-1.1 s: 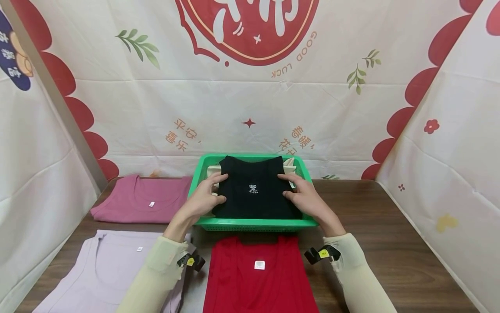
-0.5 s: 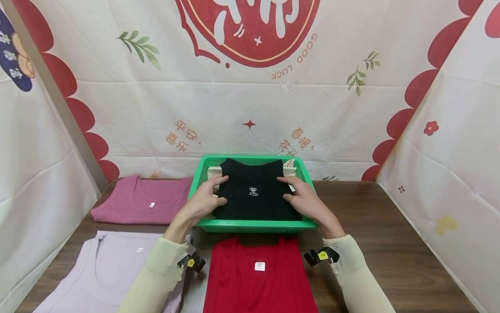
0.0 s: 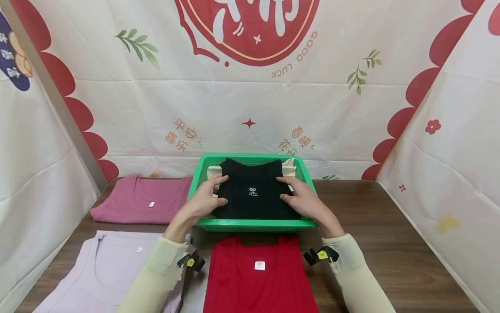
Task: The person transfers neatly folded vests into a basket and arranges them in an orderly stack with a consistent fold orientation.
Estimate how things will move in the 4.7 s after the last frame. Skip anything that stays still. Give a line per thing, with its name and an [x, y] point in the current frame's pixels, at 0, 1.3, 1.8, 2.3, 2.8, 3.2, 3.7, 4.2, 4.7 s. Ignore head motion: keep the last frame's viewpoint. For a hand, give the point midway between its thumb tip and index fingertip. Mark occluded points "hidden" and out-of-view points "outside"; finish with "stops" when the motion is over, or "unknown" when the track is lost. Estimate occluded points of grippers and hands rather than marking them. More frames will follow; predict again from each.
right hand: [287, 186] [286, 189] [286, 189] [285, 190] [284, 194] stops

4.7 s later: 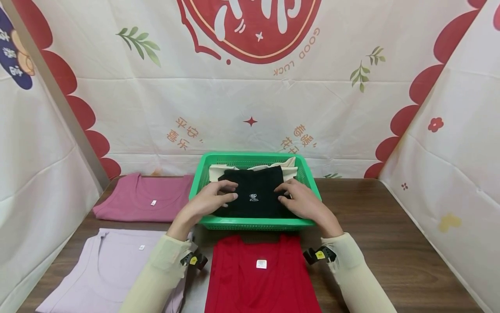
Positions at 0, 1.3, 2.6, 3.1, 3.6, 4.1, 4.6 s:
left hand: [245, 190] [252, 194] [223, 251] [230, 253] [235, 255] [241, 268] [240, 268]
right hand: [285, 195] [283, 201] [306, 253] [302, 261] [298, 264] [294, 262] [293, 263]

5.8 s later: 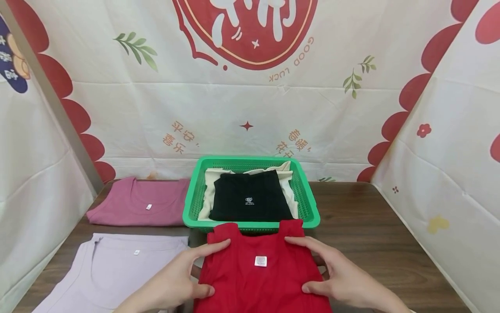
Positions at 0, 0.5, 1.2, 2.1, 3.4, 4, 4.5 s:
red folded vest: [261, 278] [262, 265] [263, 235] [261, 216] [260, 195] [258, 188] [257, 186]
left hand: [233, 268] [231, 254] [232, 222] [234, 205] [235, 182] [235, 177] [234, 176]
right hand: [301, 264] [305, 250] [304, 219] [302, 198] [298, 177] [295, 172] [295, 173]

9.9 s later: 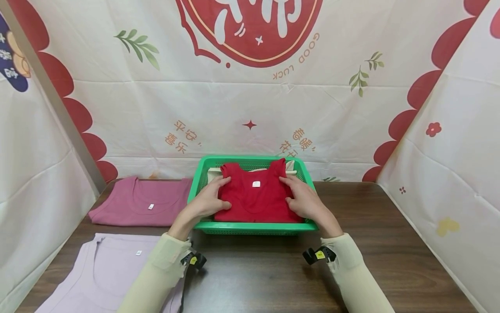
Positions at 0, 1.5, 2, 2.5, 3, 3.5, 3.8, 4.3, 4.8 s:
right hand: [290, 188] [287, 191] [286, 192] [286, 193] [286, 195] [286, 194] [286, 195] [286, 199] [286, 200]

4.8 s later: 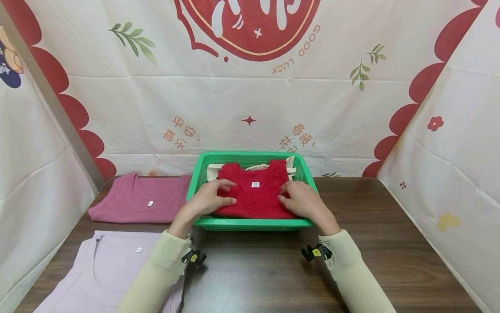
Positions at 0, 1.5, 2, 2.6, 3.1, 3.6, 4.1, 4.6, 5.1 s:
left hand: [243, 193] [243, 179] [231, 185] [184, 205] [141, 215] [107, 222] [95, 232] [97, 240] [97, 240]
right hand: [286, 196] [284, 190] [267, 200] [221, 246] [198, 267] [188, 264] [188, 260] [184, 269] [182, 268]

